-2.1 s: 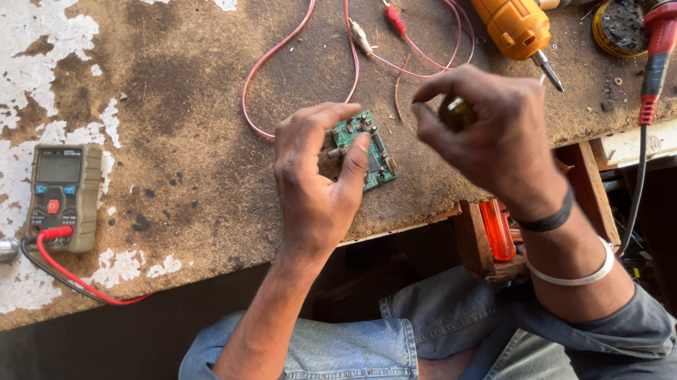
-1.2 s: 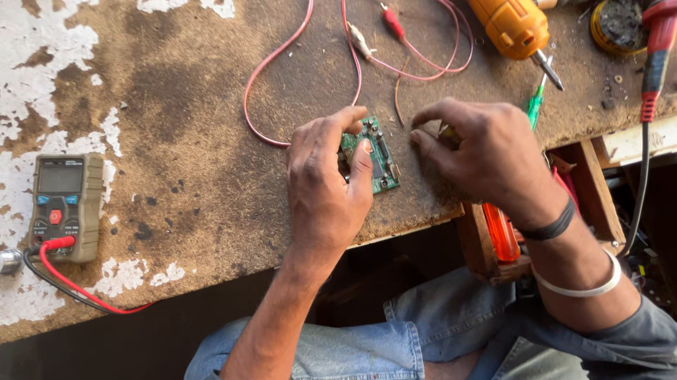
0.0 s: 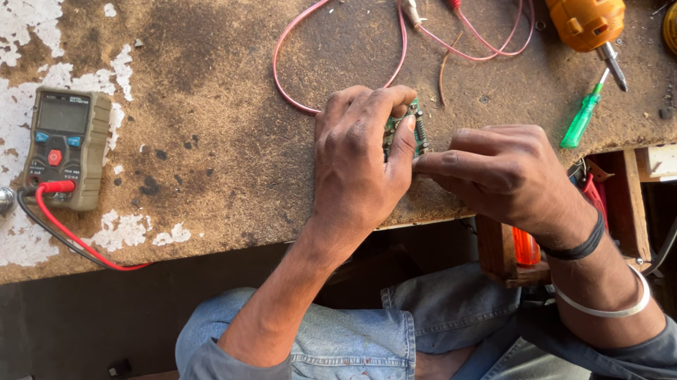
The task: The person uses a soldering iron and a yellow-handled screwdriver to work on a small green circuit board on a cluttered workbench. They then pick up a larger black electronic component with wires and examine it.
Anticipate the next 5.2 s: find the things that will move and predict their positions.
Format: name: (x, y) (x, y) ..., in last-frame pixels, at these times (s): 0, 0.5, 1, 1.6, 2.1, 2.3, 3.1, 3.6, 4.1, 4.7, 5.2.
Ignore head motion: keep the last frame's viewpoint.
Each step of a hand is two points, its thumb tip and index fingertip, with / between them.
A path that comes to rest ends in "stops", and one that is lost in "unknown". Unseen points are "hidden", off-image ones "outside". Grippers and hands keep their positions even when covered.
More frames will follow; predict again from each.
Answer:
small green circuit board: (407, 129) (404, 127) (407, 137) (408, 133) (402, 133) (404, 135) (413, 143) (410, 140) (413, 147) (418, 153) (416, 153)
yellow-handled screwdriver: hidden hidden (574, 109) (575, 110) (591, 147) (590, 146) (530, 84) (513, 135) (523, 123) (513, 143) (503, 147)
left hand: (416, 121)/(413, 95) (422, 127)/(412, 96) (424, 145)/(417, 96) (421, 163)/(413, 67) (420, 166)/(407, 72) (420, 167)/(410, 73) (422, 179)/(427, 93) (430, 178)/(430, 120) (433, 167)/(418, 121) (431, 173)/(420, 125) (432, 176)/(420, 127)
right hand: (432, 178)/(421, 165) (433, 178)/(424, 163) (528, 91)/(529, 86) (530, 94)/(531, 88) (640, 89)/(616, 76) (653, 95)/(614, 86) (521, 90)/(543, 49) (502, 148)/(511, 95) (507, 148)/(556, 70) (474, 161)/(544, 107) (466, 161)/(519, 108)

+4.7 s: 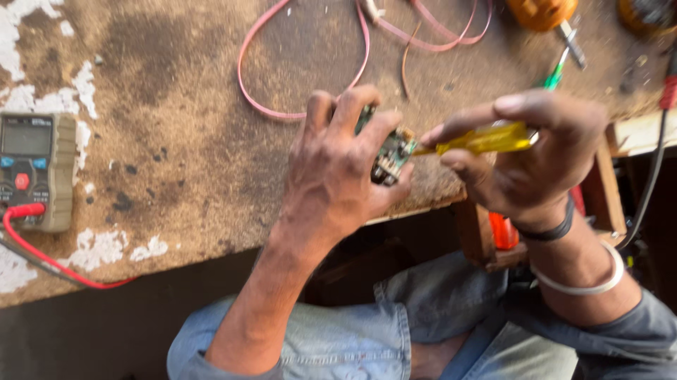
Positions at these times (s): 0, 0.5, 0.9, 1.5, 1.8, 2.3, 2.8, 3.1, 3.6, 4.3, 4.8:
yellow-handled screwdriver: (481, 140) (473, 144) (472, 145) (473, 146) (466, 151) (461, 144) (460, 149) (462, 147) (464, 152) (478, 139) (472, 140)
right hand: (445, 160)/(509, 102) (438, 160)/(485, 104) (437, 163)/(484, 107) (430, 167)/(485, 106) (438, 154)/(477, 101) (427, 157)/(473, 108) (426, 153)/(471, 115) (430, 146)/(474, 118) (438, 137)/(464, 116) (440, 134)/(493, 96) (434, 135)/(486, 97)

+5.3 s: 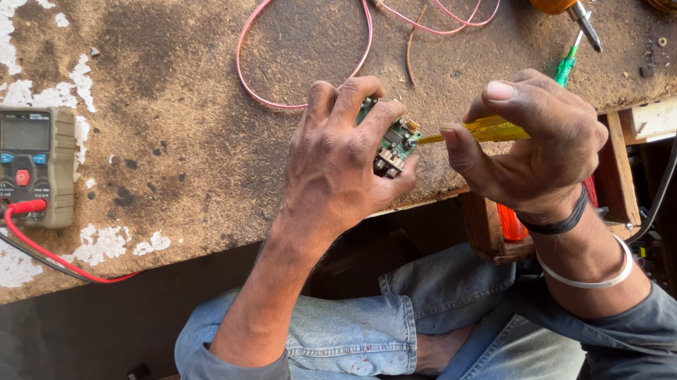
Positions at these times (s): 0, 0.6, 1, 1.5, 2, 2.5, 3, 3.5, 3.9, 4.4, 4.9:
yellow-handled screwdriver: (486, 130) (487, 128) (489, 127) (483, 132) (491, 129) (476, 136) (474, 134) (479, 133) (498, 91) (499, 91) (493, 99)
right hand: (449, 128)/(500, 84) (452, 128)/(500, 83) (452, 128)/(497, 81) (449, 133)/(491, 86) (455, 134)/(506, 85) (441, 137)/(485, 94) (441, 138)/(490, 87) (442, 140)/(505, 81) (453, 106)/(541, 25) (460, 113)/(544, 33) (454, 120)/(544, 34)

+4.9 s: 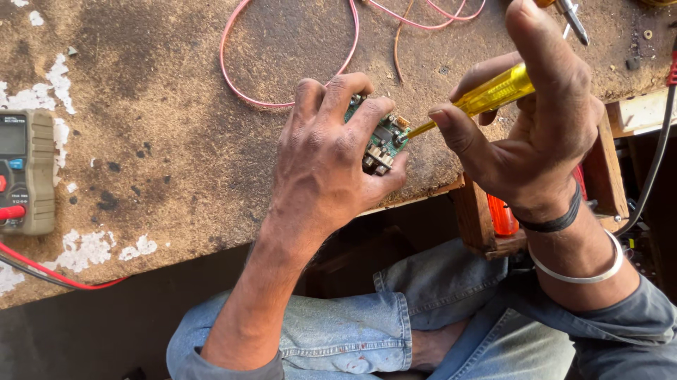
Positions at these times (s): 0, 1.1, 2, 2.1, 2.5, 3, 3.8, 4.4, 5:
yellow-handled screwdriver: (482, 97) (478, 102) (478, 110) (478, 110) (474, 109) (480, 105) (479, 109) (493, 105) (529, 85)
left hand: (404, 162)/(385, 110) (402, 162)/(387, 110) (403, 161)/(387, 109) (403, 161)/(387, 109) (403, 161)/(386, 108) (403, 161)/(387, 109) (405, 159)/(389, 107) (415, 165)/(390, 96) (410, 151)/(392, 104)
right hand: (444, 119)/(532, 30) (440, 121)/(523, 28) (438, 124)/(520, 48) (438, 125)/(523, 45) (434, 126)/(514, 49) (439, 120)/(519, 42) (438, 124)/(521, 49) (455, 114)/(562, 34) (488, 92)/(626, 11)

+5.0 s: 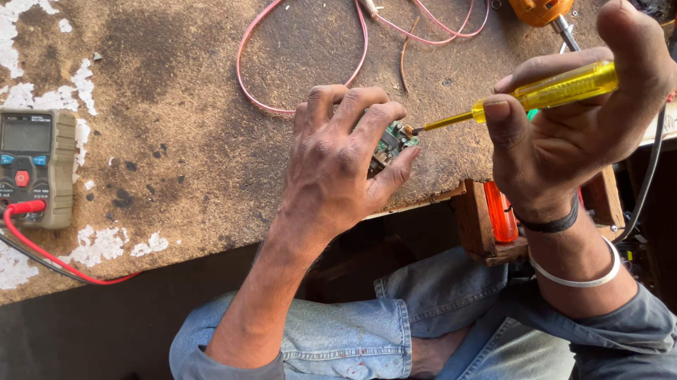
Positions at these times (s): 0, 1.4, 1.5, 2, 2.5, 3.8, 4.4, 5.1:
yellow-handled screwdriver: (529, 98) (526, 94) (526, 93) (530, 90) (521, 98) (511, 122) stops
left hand: (416, 160)/(399, 115) (417, 152)/(410, 123) (417, 153)/(411, 125) (410, 150)/(400, 137) (406, 147)/(399, 137) (406, 146)/(400, 142) (406, 150)/(402, 133) (405, 145)/(400, 136)
right hand: (491, 105)/(615, 33) (487, 104)/(609, 27) (491, 104)/(608, 28) (497, 103)/(610, 30) (491, 105)/(606, 26) (470, 134)/(586, 66) stops

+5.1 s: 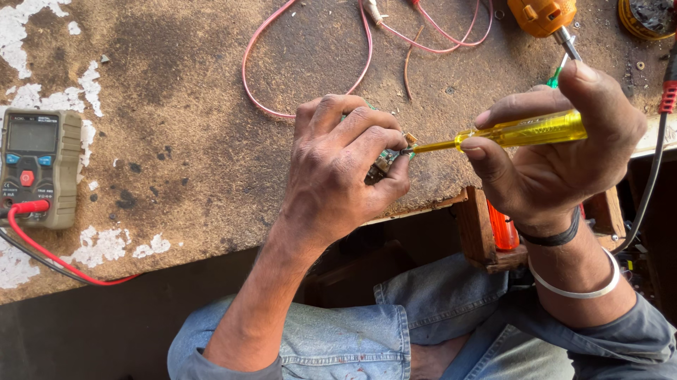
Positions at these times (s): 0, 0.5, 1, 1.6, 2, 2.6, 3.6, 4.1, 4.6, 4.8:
yellow-handled screwdriver: (508, 134) (504, 134) (506, 130) (492, 118) (488, 120) (483, 120) (489, 119) (486, 122) (489, 124) (485, 128)
left hand: (406, 156)/(400, 147) (404, 159)/(397, 153) (409, 162)/(402, 144) (416, 182)/(405, 123) (413, 176)/(404, 131) stops
right hand: (471, 142)/(585, 79) (466, 148)/(576, 80) (466, 140)/(578, 71) (449, 134)/(532, 59) (444, 138)/(522, 63) (447, 141)/(505, 68) (455, 133)/(516, 71) (449, 138)/(512, 73) (453, 137)/(516, 78) (451, 143)/(512, 83)

